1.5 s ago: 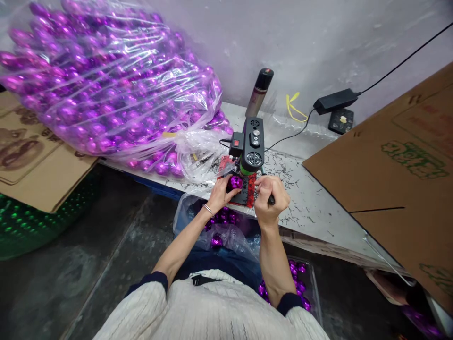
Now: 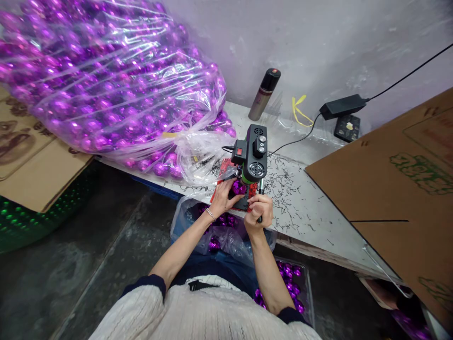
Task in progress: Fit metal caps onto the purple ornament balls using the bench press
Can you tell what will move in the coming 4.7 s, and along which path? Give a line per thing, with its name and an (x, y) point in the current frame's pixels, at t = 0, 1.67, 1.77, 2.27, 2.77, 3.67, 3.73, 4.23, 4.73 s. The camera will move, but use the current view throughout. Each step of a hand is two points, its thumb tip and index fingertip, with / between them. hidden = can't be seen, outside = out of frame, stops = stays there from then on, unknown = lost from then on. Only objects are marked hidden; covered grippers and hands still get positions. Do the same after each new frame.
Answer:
black press lever handle: (260, 218) (265, 218) (263, 217) (265, 215) (271, 213) (266, 216) (265, 216) (260, 218) (259, 218)
purple ornament ball: hidden hidden hidden (208, 168) (224, 184) (238, 186) stops
left hand: (244, 196)/(238, 180) (205, 144)/(203, 143) (204, 148)/(202, 146) (211, 170)/(212, 160) (229, 187)/(224, 178) (242, 196)/(236, 178) stops
right hand: (256, 207)/(248, 208) (262, 201)/(251, 207) (261, 201)/(250, 207) (262, 199)/(252, 207) (265, 196)/(255, 204) (262, 200)/(252, 206) (260, 201)/(250, 206) (255, 205)/(248, 208) (256, 206)/(248, 208)

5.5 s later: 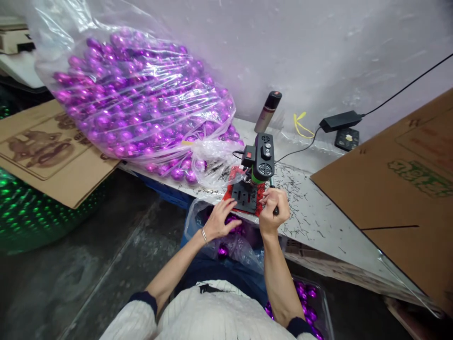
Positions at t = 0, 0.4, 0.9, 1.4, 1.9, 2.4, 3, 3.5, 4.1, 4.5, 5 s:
black press lever handle: (276, 210) (274, 211) (274, 211) (285, 201) (284, 204) (281, 208) (269, 217) (268, 217) (272, 212) (274, 209) (272, 213)
purple ornament ball: (201, 165) (208, 166) (218, 168) (229, 185) (242, 189) (247, 191) (248, 191) (248, 192) (247, 192) (239, 225) hidden
right hand: (272, 195)/(262, 203) (270, 196)/(261, 205) (271, 196)/(261, 205) (279, 184)/(269, 197) (278, 188)/(268, 199) (275, 192)/(265, 200) (265, 205)/(257, 207) (264, 206)/(257, 209) (271, 199)/(261, 204) stops

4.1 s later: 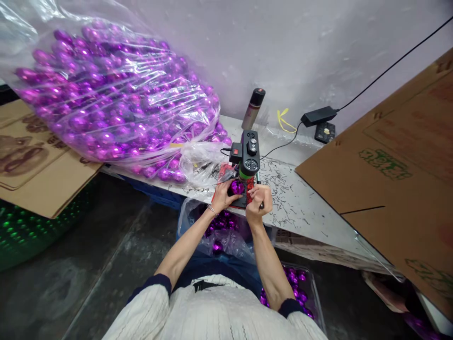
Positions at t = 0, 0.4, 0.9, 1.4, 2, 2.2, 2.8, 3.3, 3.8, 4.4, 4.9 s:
purple ornament ball: (237, 187) (232, 220) hidden hidden hidden hidden hidden hidden hidden hidden hidden
purple ornament ball: hidden hidden hidden (204, 159) (209, 160) (211, 161) (226, 185) (237, 187) stops
left hand: (242, 194)/(236, 179) (235, 227)/(235, 211) (197, 162)/(194, 154) (193, 149)/(186, 139) (212, 157)/(207, 157) (217, 163)/(210, 157) (227, 182)/(224, 177) (242, 194)/(235, 180) stops
right hand: (259, 192)/(251, 197) (259, 188)/(250, 196) (258, 191)/(249, 198) (259, 193)/(250, 200) (258, 193)/(250, 199) (258, 193)/(249, 199) (258, 192)/(250, 199) (257, 193)/(249, 199) (254, 197)/(247, 200) stops

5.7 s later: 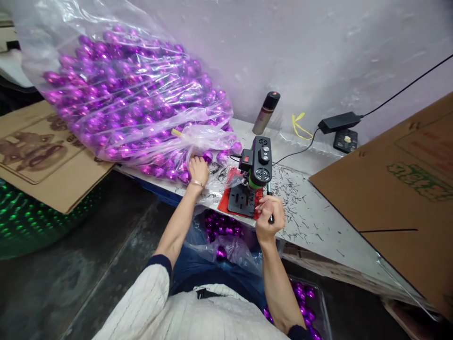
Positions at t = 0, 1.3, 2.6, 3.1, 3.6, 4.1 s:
black press lever handle: (271, 219) (281, 213) (266, 223) (276, 215) (273, 216) (270, 217)
left hand: (207, 164)/(205, 161) (249, 202)/(244, 186) (249, 202)/(244, 187) (249, 202)/(243, 186) (227, 198)/(224, 184) (219, 169)/(213, 158)
right hand: (268, 204)/(258, 211) (274, 196)/(264, 204) (264, 211)/(256, 214) (271, 200)/(261, 207) (268, 201)/(259, 209) (267, 202)/(258, 210)

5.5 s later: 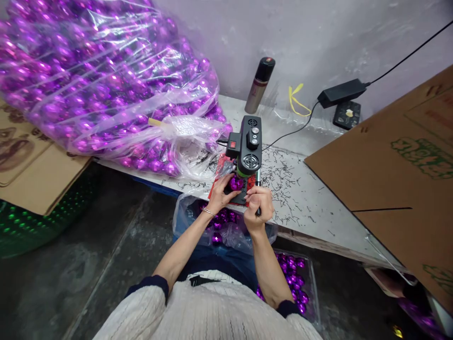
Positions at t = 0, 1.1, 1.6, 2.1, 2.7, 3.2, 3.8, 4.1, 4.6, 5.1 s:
purple ornament ball: (236, 183) (237, 183) (237, 182) (233, 222) hidden hidden hidden hidden hidden hidden
purple ornament ball: hidden hidden hidden hidden (214, 137) (212, 170) (217, 192) (220, 184) (236, 183) (236, 182)
left hand: (240, 192)/(235, 174) (241, 192)/(235, 175) (241, 193)/(235, 175) (236, 233)/(234, 210) (218, 148)/(214, 144) (208, 163)/(212, 164) (220, 194)/(218, 180) (228, 189)/(218, 177) (239, 191)/(234, 174) (241, 191)/(235, 174)

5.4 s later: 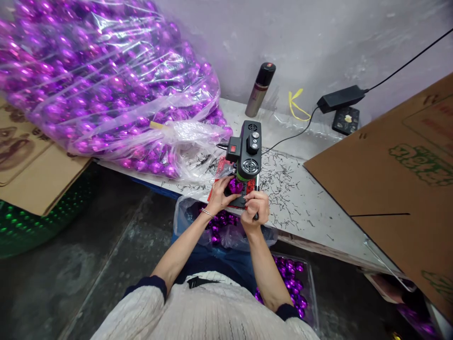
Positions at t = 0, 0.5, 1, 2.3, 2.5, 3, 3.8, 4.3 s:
black press lever handle: (256, 216) (254, 216) (270, 207) (259, 213) (259, 213) (271, 204) (267, 211) (256, 216)
purple ornament ball: hidden hidden hidden (212, 145) (205, 158) (221, 188) (236, 186) (236, 186)
left hand: (241, 195)/(234, 177) (240, 194)/(234, 177) (234, 203)/(230, 184) (220, 147)/(215, 144) (208, 154)/(207, 153) (219, 184)/(216, 181) (241, 194)/(234, 178) (239, 192)/(234, 177)
right hand: (251, 203)/(244, 206) (251, 205)/(243, 208) (263, 189)/(253, 199) (256, 197)/(246, 205) (256, 196)/(246, 205) (264, 185)/(253, 197) (259, 193)/(250, 200) (252, 201)/(244, 205)

